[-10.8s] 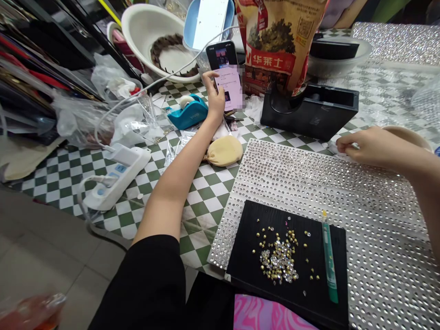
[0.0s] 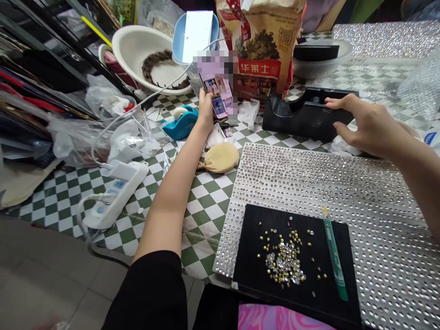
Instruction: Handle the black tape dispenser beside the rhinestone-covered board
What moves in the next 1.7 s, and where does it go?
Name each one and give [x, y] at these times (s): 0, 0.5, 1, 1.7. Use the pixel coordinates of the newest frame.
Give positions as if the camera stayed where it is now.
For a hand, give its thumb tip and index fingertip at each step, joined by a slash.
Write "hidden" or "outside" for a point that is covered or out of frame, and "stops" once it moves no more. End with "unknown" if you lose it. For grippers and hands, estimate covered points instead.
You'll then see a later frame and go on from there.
left hand: [210, 94]/[210, 89] [234, 93]/[220, 85] [206, 87]/[207, 81] [213, 83]/[206, 85]

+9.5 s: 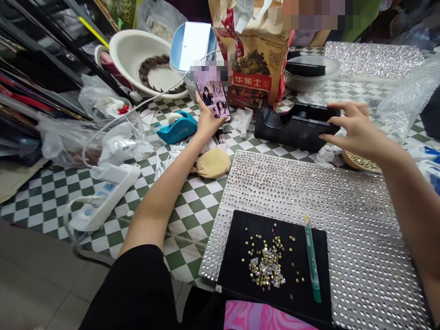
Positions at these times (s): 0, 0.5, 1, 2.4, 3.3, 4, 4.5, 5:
left hand: [231, 114]/[214, 95] [219, 108]/[209, 92] unknown
right hand: [318, 135]/[325, 134] [313, 135]/[320, 132] [313, 133]/[321, 131] [316, 146]/[324, 144] [316, 144]/[323, 143] [316, 144]/[324, 139] stops

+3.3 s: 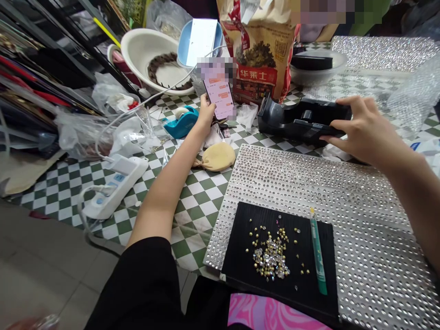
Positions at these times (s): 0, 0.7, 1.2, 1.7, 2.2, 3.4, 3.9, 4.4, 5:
left hand: [223, 96]/[214, 94] [221, 99]/[213, 94] [224, 106]/[216, 97] [219, 111]/[213, 96] [221, 105]/[214, 96] [224, 107]/[214, 96] unknown

